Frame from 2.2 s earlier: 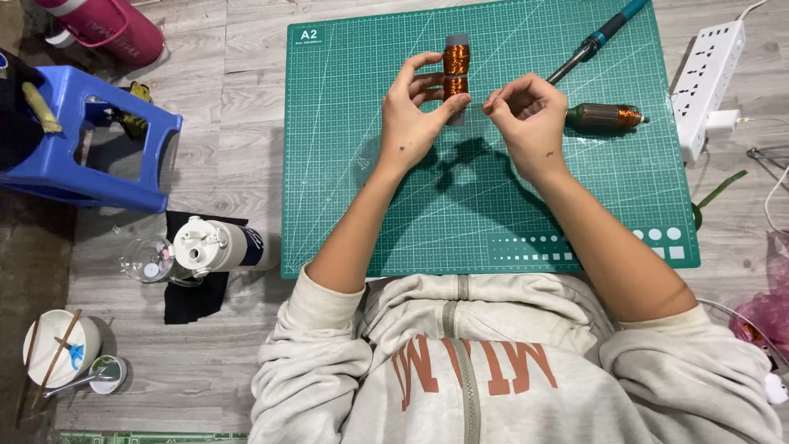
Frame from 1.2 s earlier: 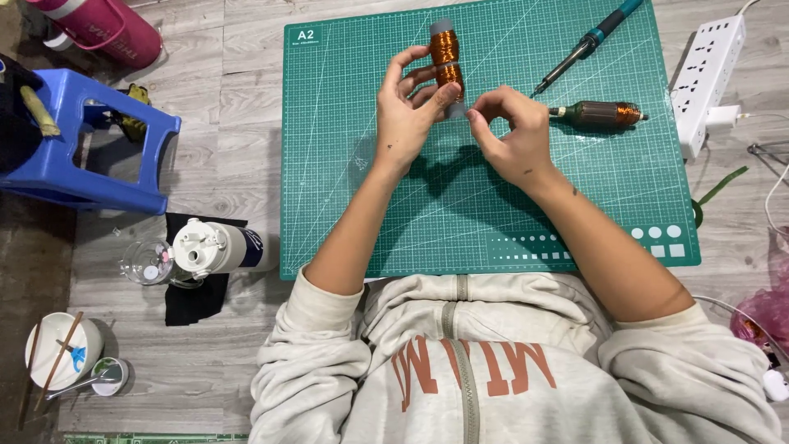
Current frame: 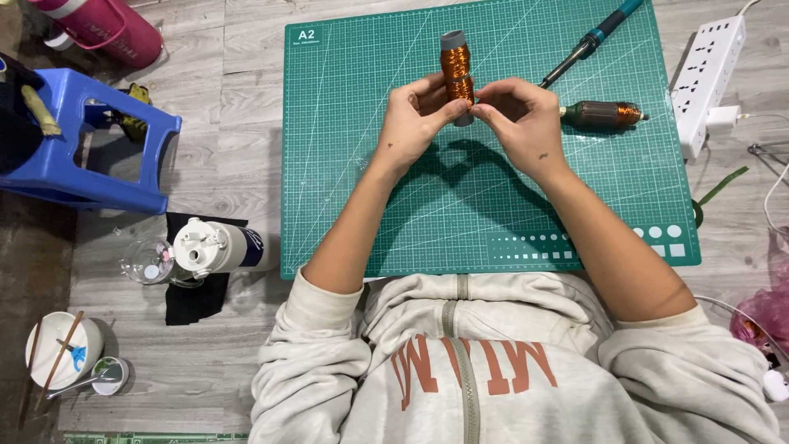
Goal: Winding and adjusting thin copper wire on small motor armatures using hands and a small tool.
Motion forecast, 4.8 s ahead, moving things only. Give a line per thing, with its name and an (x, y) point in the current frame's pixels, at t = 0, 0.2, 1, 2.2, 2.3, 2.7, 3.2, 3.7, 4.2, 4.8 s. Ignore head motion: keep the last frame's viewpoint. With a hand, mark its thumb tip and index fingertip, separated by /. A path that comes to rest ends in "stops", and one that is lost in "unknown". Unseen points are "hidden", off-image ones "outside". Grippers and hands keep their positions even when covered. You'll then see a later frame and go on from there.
grey spool of copper wire: (457, 76) (459, 79) (461, 78) (442, 81) (442, 80) (448, 77) (433, 71) (405, 67) (363, 64) (344, 59)
left hand: (467, 110)/(459, 69) (468, 113)/(459, 72) (471, 110)/(458, 75) (462, 106)/(458, 84) (452, 111)/(454, 74) (442, 92)/(449, 62) (439, 93)/(437, 62) (403, 67)/(414, 52) (358, 56)/(375, 50) (338, 55)/(352, 43)
right hand: (475, 109)/(476, 95) (476, 104)/(476, 94) (478, 110)/(478, 107) (479, 108)/(481, 101) (480, 107)/(482, 100) (489, 97)/(493, 93) (493, 95)/(500, 93) (474, 127)/(478, 124) (497, 134)/(500, 128) (555, 175)/(557, 165)

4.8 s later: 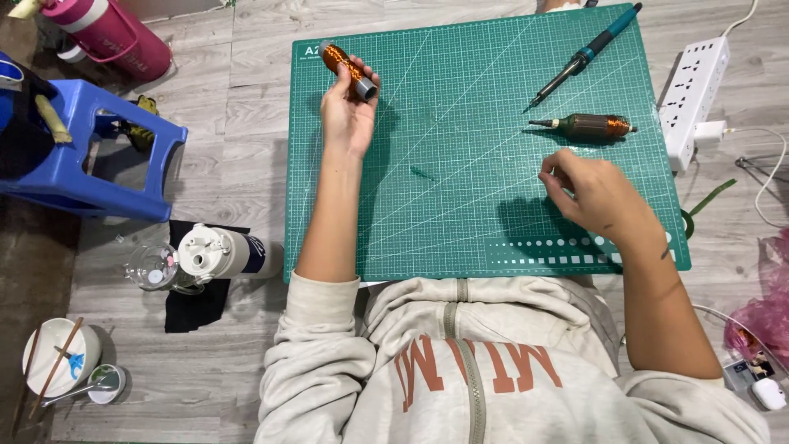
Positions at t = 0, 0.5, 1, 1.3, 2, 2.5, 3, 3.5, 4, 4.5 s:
grey spool of copper wire: (348, 70) (422, 71) (408, 73) (384, 68) (349, 64) (364, 72) (366, 96) stops
left hand: (342, 67)/(355, 56) (430, 81)/(439, 69) (415, 74)/(422, 66) (389, 69)/(392, 61) (357, 64)/(347, 61) (373, 79)/(357, 69) (345, 74)/(324, 54) (287, 289)/(280, 273) (349, 300)/(340, 287) (303, 291)/(310, 283)
right hand: (547, 181)/(548, 172) (453, 134)/(459, 103) (454, 129)/(464, 101) (478, 164)/(494, 129) (559, 241)/(557, 204) (574, 224)/(550, 196) (585, 214)/(575, 196) (619, 291)/(619, 272) (623, 291)/(621, 280) (652, 295)/(647, 290)

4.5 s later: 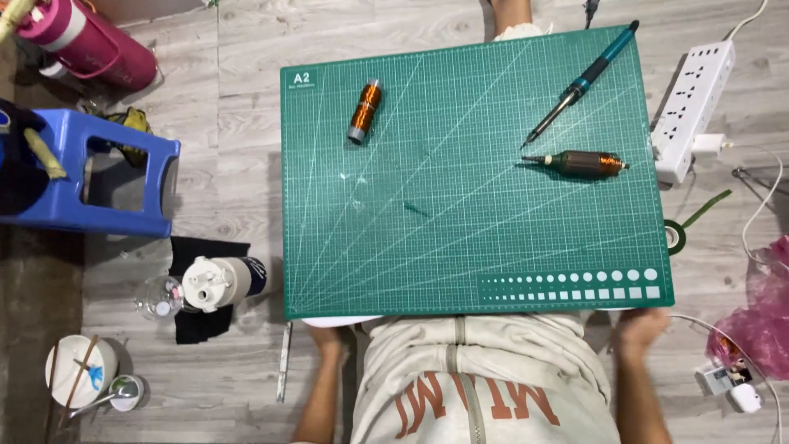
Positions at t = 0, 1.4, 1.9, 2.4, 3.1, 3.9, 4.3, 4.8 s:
grey spool of copper wire: (364, 112) (364, 112) (364, 112) (364, 112) (364, 112) (375, 93) (490, 87) (518, 86)
motor armature with copper windings: (582, 163) (582, 163) (566, 191) (485, 206) (446, 195) stops
green A2 cutting mat: (470, 180) (457, 154) stops
left hand: (308, 293)/(314, 285) (306, 209)/(293, 185) (363, 173)/(356, 140) (358, 163)/(366, 165) (422, 181)/(428, 176) (380, 106)/(373, 100) (487, 93)/(485, 90) (520, 100)/(504, 85)
right hand: (647, 296)/(643, 291) (579, 203)/(609, 145) (566, 206)/(565, 175) (484, 220)/(483, 194) (440, 185)/(437, 173) (474, 181)/(464, 170) (519, 169)/(507, 150) (518, 176)/(518, 157)

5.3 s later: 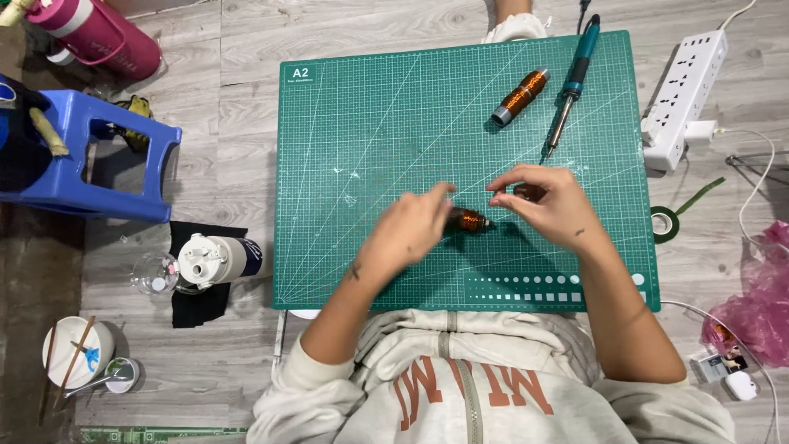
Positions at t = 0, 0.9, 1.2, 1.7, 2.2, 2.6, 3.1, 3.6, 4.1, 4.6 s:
motor armature with copper windings: (454, 218) (454, 218) (454, 218) (424, 214) (438, 161) (451, 161) (443, 154) (434, 172) (426, 181) (430, 187)
left hand: (445, 201)/(450, 187) (385, 201)/(397, 188) (385, 208)/(413, 196) (376, 220)/(397, 199) (366, 168)/(385, 149) (409, 154)/(421, 130) (386, 123)/(400, 149) (364, 124)/(373, 136) (418, 174)/(416, 162) (424, 208)/(432, 171)
right hand: (495, 198)/(489, 190) (470, 204)/(462, 201) (468, 201)/(465, 201) (445, 221)/(420, 204) (439, 176)/(421, 159) (459, 170)/(428, 151) (437, 176)/(435, 143) (428, 184)/(432, 159) (428, 202)/(432, 172) (486, 155)/(493, 155)

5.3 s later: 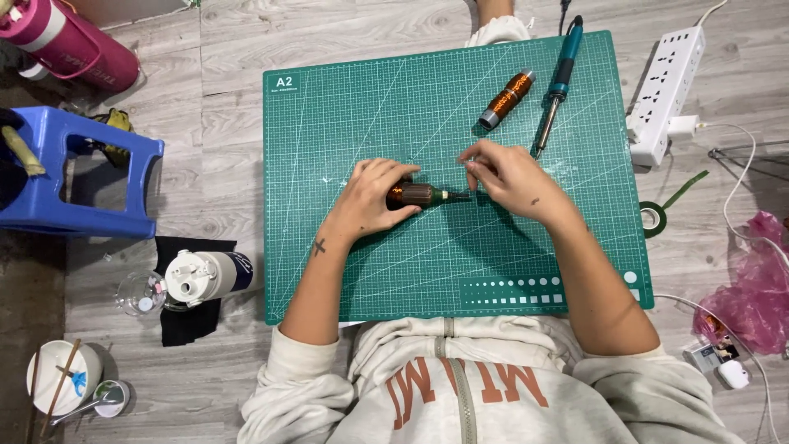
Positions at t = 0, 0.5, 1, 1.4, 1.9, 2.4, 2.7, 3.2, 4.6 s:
left hand: (415, 211)/(418, 169) (427, 197)/(426, 171) (420, 185)/(423, 180) (407, 176)/(410, 174) (425, 193)/(417, 186) (429, 205)/(404, 195) (424, 207)/(400, 195) (422, 193)/(415, 176) (414, 214)/(417, 179)
right hand: (475, 165)/(464, 160) (444, 180)/(437, 175) (444, 174)/(432, 171) (447, 169)/(439, 171) (437, 183)/(432, 178) (440, 184)/(429, 182) (466, 152)/(457, 152) (442, 176)/(436, 174) (438, 183)/(425, 179)

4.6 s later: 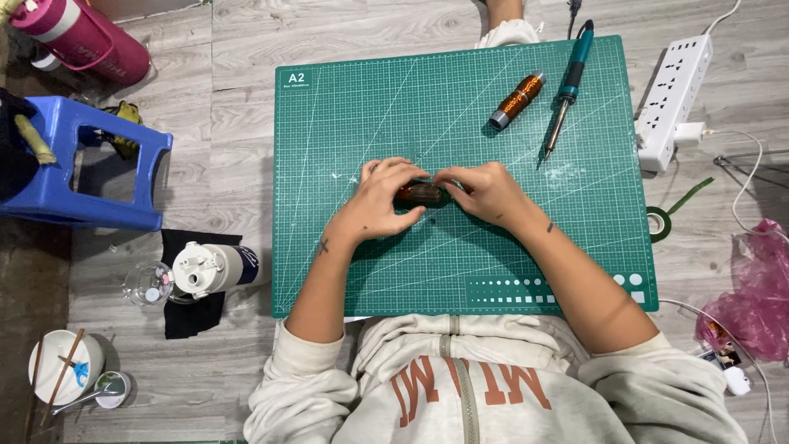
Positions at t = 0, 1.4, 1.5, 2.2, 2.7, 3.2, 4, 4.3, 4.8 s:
motor armature with copper windings: (419, 194) (439, 196) (441, 197) (415, 178) (449, 201) (439, 189) (437, 198) (437, 195) (426, 184)
left hand: (423, 212)/(427, 177) (445, 204)/(438, 178) (445, 207)/(440, 178) (422, 185)/(414, 161) (455, 204)/(452, 183) (448, 202)/(442, 170) (439, 207)/(438, 180) (444, 208)/(439, 178) (427, 196)/(427, 167)
right hand: (447, 181)/(435, 177) (456, 173)/(448, 173) (457, 169)/(449, 170) (441, 204)/(442, 203) (468, 169)/(454, 175) (455, 180)/(442, 190) (451, 165)/(438, 175) (448, 168)/(435, 175) (448, 198)/(447, 206)

